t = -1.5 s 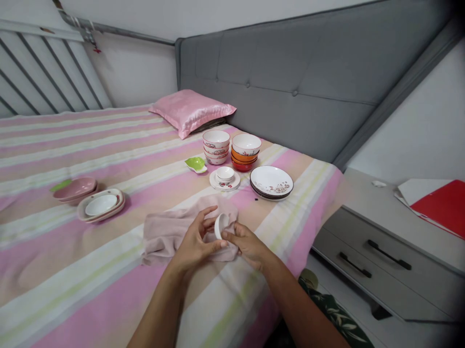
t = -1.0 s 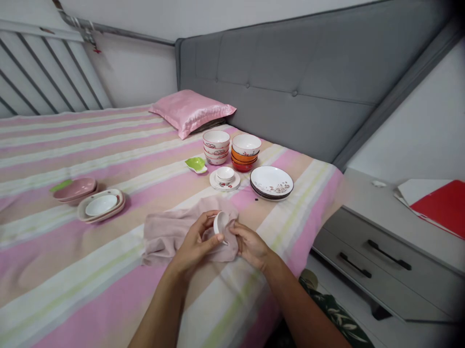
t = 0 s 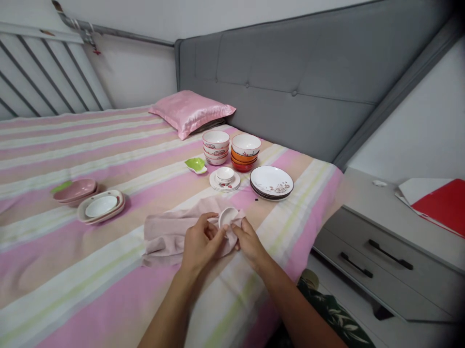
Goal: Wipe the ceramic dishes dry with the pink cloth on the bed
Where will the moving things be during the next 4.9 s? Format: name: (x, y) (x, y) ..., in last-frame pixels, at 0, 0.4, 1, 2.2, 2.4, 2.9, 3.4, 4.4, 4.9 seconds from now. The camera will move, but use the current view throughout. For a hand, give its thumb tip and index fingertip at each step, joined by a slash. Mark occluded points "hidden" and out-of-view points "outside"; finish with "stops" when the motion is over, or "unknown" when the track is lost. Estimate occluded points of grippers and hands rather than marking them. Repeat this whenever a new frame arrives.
small white ceramic bowl: (227, 218) (222, 225) (218, 229) (221, 226) (222, 225) (215, 238) (225, 225) (216, 236) (221, 230)
left hand: (226, 226)/(220, 217) (214, 230)/(219, 222) (212, 233)/(216, 218) (215, 232)/(209, 241) (217, 234)/(213, 243) (207, 243)/(205, 251) (220, 236)/(216, 245) (209, 240)/(205, 249) (216, 237)/(215, 246)
right hand: (230, 224)/(229, 219) (227, 229)/(225, 221) (227, 232)/(222, 228) (230, 228)/(225, 225) (231, 228)/(226, 225) (226, 239)/(220, 239) (234, 226)/(229, 223) (228, 235)/(222, 236) (233, 231)/(226, 225)

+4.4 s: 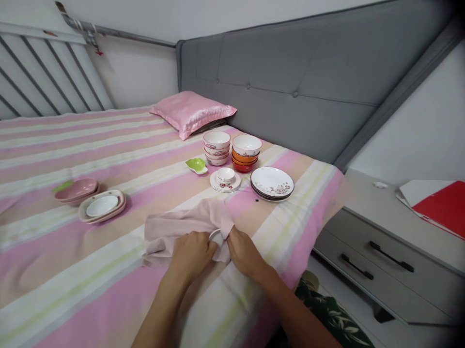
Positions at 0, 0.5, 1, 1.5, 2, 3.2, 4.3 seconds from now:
small white ceramic bowl: (217, 237) (221, 231) (219, 236) (221, 232) (218, 237) (228, 231) (216, 224)
left hand: (209, 240)/(206, 249) (217, 238)/(215, 247) (215, 237)/(214, 246) (217, 238)/(219, 246) (218, 242)/(221, 245) (234, 251)/(231, 220) (217, 233)/(218, 214)
right hand: (229, 235)/(222, 236) (233, 231)/(226, 226) (231, 232)/(225, 233) (231, 231)/(225, 226) (230, 233)/(224, 235) unknown

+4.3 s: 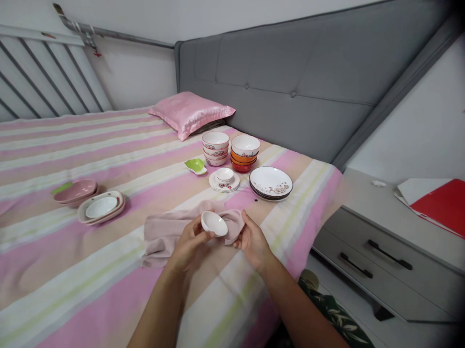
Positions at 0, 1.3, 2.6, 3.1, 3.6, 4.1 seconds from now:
pink cloth: (182, 227) (222, 229) (212, 226) (216, 227) (193, 230) (212, 222)
small white ceramic bowl: (214, 224) (209, 224) (198, 222) (204, 229) (214, 227) (204, 216)
left hand: (216, 233)/(217, 214) (204, 213)/(214, 211) (197, 212)/(205, 212) (204, 212)/(216, 213) (212, 217)/(218, 209) (202, 214)/(209, 205)
right hand: (242, 210)/(230, 216) (228, 226)/(222, 222) (200, 258)/(199, 242) (196, 268)/(199, 234) (211, 251)/(214, 219) (201, 265)/(197, 232)

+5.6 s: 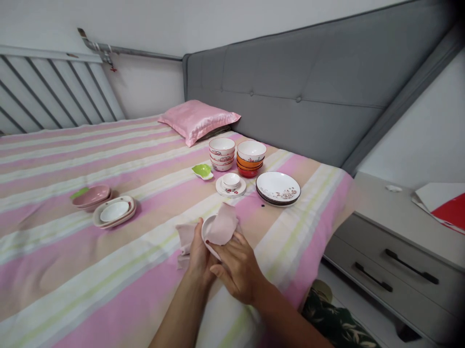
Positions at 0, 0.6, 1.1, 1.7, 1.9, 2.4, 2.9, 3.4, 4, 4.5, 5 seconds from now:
pink cloth: (221, 228) (226, 224) (216, 228) (194, 239) stops
small white ceramic bowl: (209, 229) (210, 232) (215, 248) (221, 243) (221, 239) (224, 234) (224, 233) (225, 223) (231, 217) (239, 229) (235, 231)
left hand: (207, 219)/(222, 221) (202, 217)/(219, 214) (213, 219)/(228, 219) (216, 222)/(229, 223) (212, 220)/(225, 222) (211, 219)/(227, 218) (216, 221)/(225, 217) (216, 222)/(226, 212) (226, 223)/(230, 214) (234, 232)/(233, 227) (235, 231)/(235, 231)
right hand: (213, 265)/(205, 241) (217, 256)/(214, 236) (214, 265)/(211, 237) (221, 251)/(224, 219) (221, 249)/(228, 218) (217, 255)/(234, 213) (221, 255)/(236, 212) (233, 239)/(240, 209) (241, 228)/(245, 205) (251, 227)/(244, 212) (245, 228)/(237, 216)

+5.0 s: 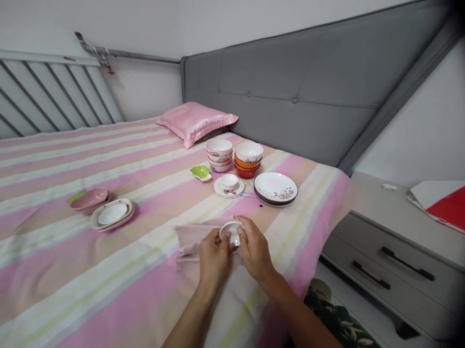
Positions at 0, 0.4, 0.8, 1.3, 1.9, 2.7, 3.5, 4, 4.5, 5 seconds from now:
pink cloth: (193, 240) (193, 240) (193, 240) (188, 241) (191, 241) (197, 241) (192, 240) (191, 242) (225, 243) (233, 247)
small white ceramic bowl: (232, 232) (230, 230) (233, 229) (230, 231) (231, 229) (233, 227) (235, 230) (226, 225) (212, 216) (228, 183)
left hand: (232, 231)/(233, 231) (233, 230)/(233, 233) (238, 233)/(240, 243) (224, 233)/(227, 233) (229, 231)/(230, 232) (239, 232)/(237, 235) (232, 231)/(229, 237) (226, 229)/(222, 236) (213, 222)/(208, 231) (221, 182)/(219, 185)
right hand: (242, 229)/(234, 217) (238, 231)/(234, 218) (243, 228)/(237, 219) (235, 238)/(236, 216) (245, 227)/(238, 214) (244, 227)/(239, 221) (246, 224)/(242, 224) (233, 234)/(230, 232) (246, 226)/(245, 232) (248, 227)/(245, 232)

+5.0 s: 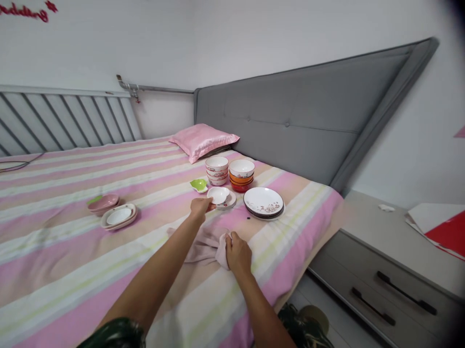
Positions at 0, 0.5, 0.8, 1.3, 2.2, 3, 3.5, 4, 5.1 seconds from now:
pink cloth: (206, 246) (210, 245) (209, 246) (199, 247) (197, 253) (212, 248) (213, 250) (213, 247) (198, 244)
small white ceramic saucer: (118, 216) (118, 216) (118, 216) (118, 216) hidden (204, 217) (210, 228) (209, 226) (231, 225)
left hand: (211, 194)/(211, 196) (217, 184)/(215, 187) (216, 187)/(213, 189) (198, 193)/(195, 197) unknown
right hand: (229, 235)/(228, 240) (230, 234)/(229, 238) (231, 234)/(228, 238) (230, 236)/(228, 240) (229, 242)/(229, 247) (257, 224)/(252, 231) (230, 245)/(231, 242) (230, 223)/(230, 219) (238, 230)/(234, 231)

